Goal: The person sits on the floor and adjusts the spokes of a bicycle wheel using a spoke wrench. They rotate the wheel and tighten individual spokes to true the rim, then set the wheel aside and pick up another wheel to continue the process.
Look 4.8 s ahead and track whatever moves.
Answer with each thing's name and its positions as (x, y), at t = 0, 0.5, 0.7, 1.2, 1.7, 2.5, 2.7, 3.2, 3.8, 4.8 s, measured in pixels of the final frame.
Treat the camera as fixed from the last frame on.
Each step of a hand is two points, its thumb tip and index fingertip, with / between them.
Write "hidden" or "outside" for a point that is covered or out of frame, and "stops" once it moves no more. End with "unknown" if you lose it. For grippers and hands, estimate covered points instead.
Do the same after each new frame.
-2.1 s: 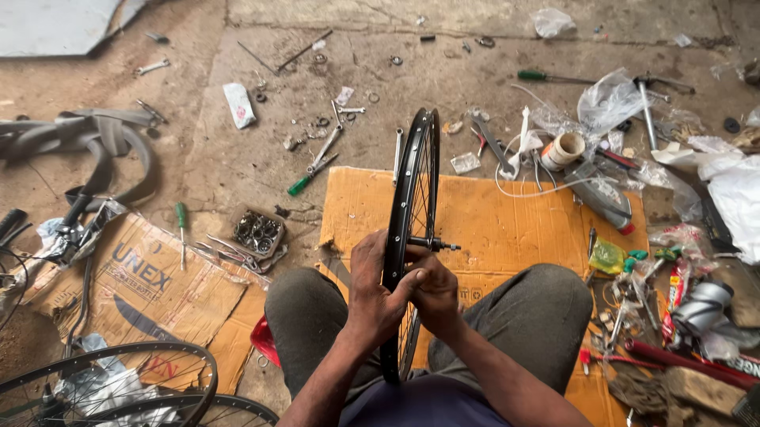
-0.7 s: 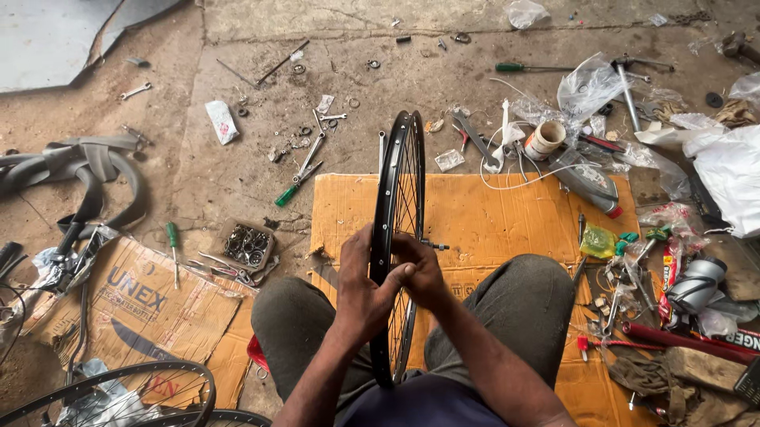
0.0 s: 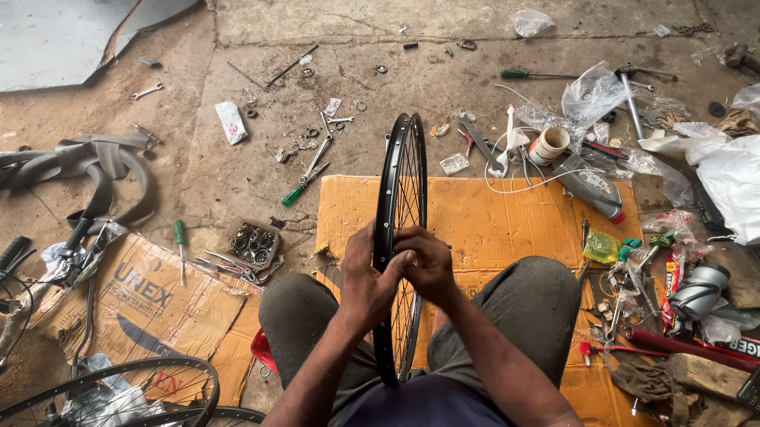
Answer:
left hand: (408, 254)/(388, 228) (402, 284)/(371, 245) (398, 261)/(368, 224) (409, 263)/(385, 227) (407, 279)/(384, 244) (406, 263)/(376, 226) (408, 264)/(386, 230) (414, 268)/(384, 230) (401, 284)/(373, 250) (389, 262)/(364, 231)
right hand: (391, 257)/(395, 253) (398, 264)/(393, 248) (390, 252)/(375, 243) (389, 273)/(384, 252) (405, 252)/(399, 244) (388, 259)/(398, 258) (386, 272)/(391, 268) (382, 271)/(383, 268) (401, 262)/(401, 251) (387, 268)/(384, 250)

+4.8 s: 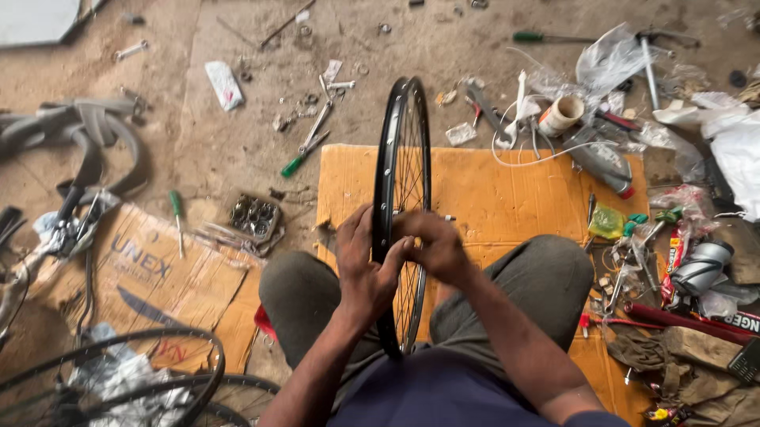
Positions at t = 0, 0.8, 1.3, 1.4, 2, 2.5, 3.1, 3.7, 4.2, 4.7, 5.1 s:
small metal spoke wrench: hidden hidden hidden hidden hidden (423, 225) (424, 236) (424, 247) (419, 243) (414, 239) hidden
left hand: (403, 243)/(378, 210) (424, 249)/(403, 216) (422, 266)/(385, 220) (421, 251)/(384, 206) (425, 248)/(394, 205) (423, 259)/(396, 212) (420, 252)/(391, 207) (417, 254)/(390, 212) (422, 246)/(401, 213) (416, 262)/(392, 227) (414, 260)/(374, 216)
right hand: (398, 248)/(396, 230) (402, 247)/(407, 241) (412, 244)/(403, 226) (406, 240)/(386, 230) (400, 243)/(414, 241) (423, 239)/(427, 231) (405, 250)/(387, 224) (410, 258)/(409, 255) (397, 246)/(395, 240) (417, 244)/(417, 235) (412, 237)/(404, 221)

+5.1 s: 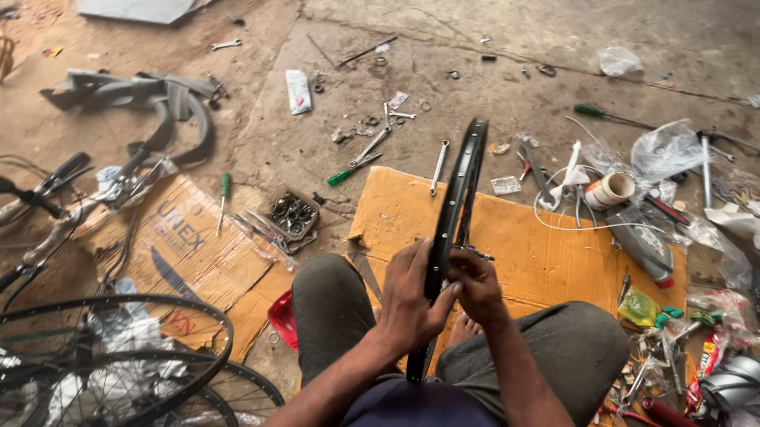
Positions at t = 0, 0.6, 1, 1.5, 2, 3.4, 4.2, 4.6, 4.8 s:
black spoked bicycle wheel: (449, 246) (448, 247) (450, 247) (457, 251) stops
small metal spoke wrench: hidden hidden hidden hidden hidden (469, 294) (456, 276) (451, 268) (452, 269)
left hand: (454, 289)/(428, 237) (462, 270)/(439, 220) (462, 269)/(446, 226) (473, 283)/(458, 231) (469, 283)/(453, 234) (474, 288)/(461, 246) (470, 274)/(458, 235) (458, 286)/(439, 233) (467, 275)/(451, 224)
right hand: (448, 267)/(443, 251) (435, 282)/(436, 250) (434, 262)/(441, 256) (446, 290)/(443, 265) (447, 282)/(452, 275) (438, 299)/(441, 280) (464, 275)/(460, 264) (445, 270)/(441, 254) (454, 266)/(433, 249)

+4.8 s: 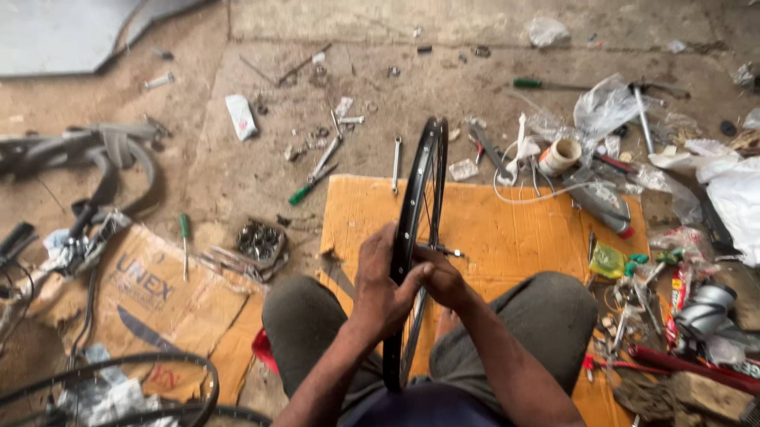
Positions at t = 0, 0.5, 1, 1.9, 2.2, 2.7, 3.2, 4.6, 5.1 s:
black spoked bicycle wheel: (416, 247) (418, 243) (416, 245) (418, 242) (422, 239) (424, 247) (426, 247) (436, 236) (424, 235)
small metal spoke wrench: (416, 264) (418, 269) (420, 274) (429, 273) (432, 273) (427, 273) (436, 259) hidden hidden
left hand: (426, 269)/(401, 222) (422, 264)/(408, 232) (428, 294)/(408, 253) (432, 273)/(401, 225) (435, 275)/(412, 230) (436, 297)/(413, 250) (437, 307)/(409, 257) (447, 277)/(427, 227) (434, 265)/(413, 220)
right hand: (418, 261)/(396, 248) (403, 259)/(412, 262) (423, 288)/(423, 279) (416, 261)/(398, 248) (412, 264)/(416, 239) (422, 283)/(427, 271) (432, 260)/(438, 250) (449, 272)/(427, 261) (415, 270)/(408, 252)

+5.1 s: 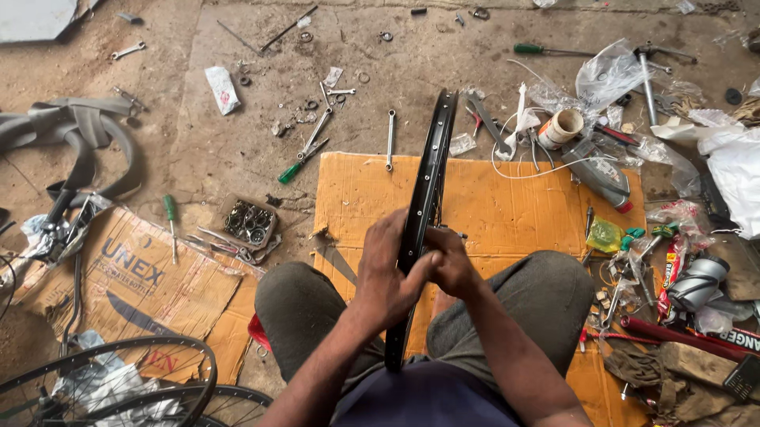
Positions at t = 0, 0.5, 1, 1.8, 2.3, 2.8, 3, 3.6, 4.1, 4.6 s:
black spoked bicycle wheel: (422, 228) (415, 233) (415, 230) (409, 231) (407, 234) (408, 235) (411, 237) (410, 231) (411, 232) (415, 238)
left hand: (432, 259)/(409, 212) (401, 245)/(401, 218) (401, 251)/(398, 221) (395, 249)/(391, 217) (390, 255)/(391, 228) (392, 256)/(391, 227) (394, 257)/(392, 227) (390, 253)/(393, 230) (394, 254)/(396, 233) (398, 266)/(399, 239)
right hand: (413, 263)/(405, 243) (415, 264)/(415, 249) (417, 264)/(407, 248) (408, 248)/(397, 237) (402, 257)/(394, 251) (405, 252)/(393, 242) (404, 265)/(393, 239) (396, 249)/(383, 235) (390, 250)/(406, 256) (416, 255)/(428, 247)

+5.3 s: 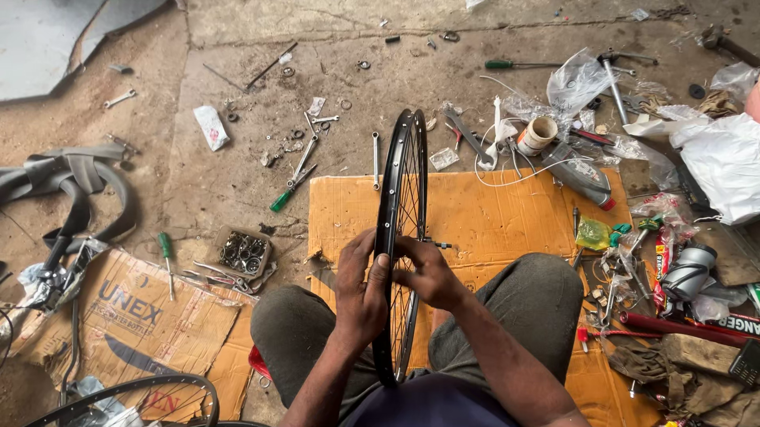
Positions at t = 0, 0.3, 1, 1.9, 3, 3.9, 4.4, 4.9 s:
left hand: (382, 257)/(382, 233) (380, 255)/(383, 234) (381, 278)/(381, 253) (370, 264)/(372, 244) (374, 258)/(375, 234) (367, 267)/(374, 250) stops
right hand: (389, 277)/(380, 249) (377, 253)/(394, 251) (382, 288)/(387, 268) (386, 271)/(378, 257) (375, 269)/(383, 238) (390, 270)/(383, 252) (371, 261)/(387, 255) (388, 276)/(387, 247)

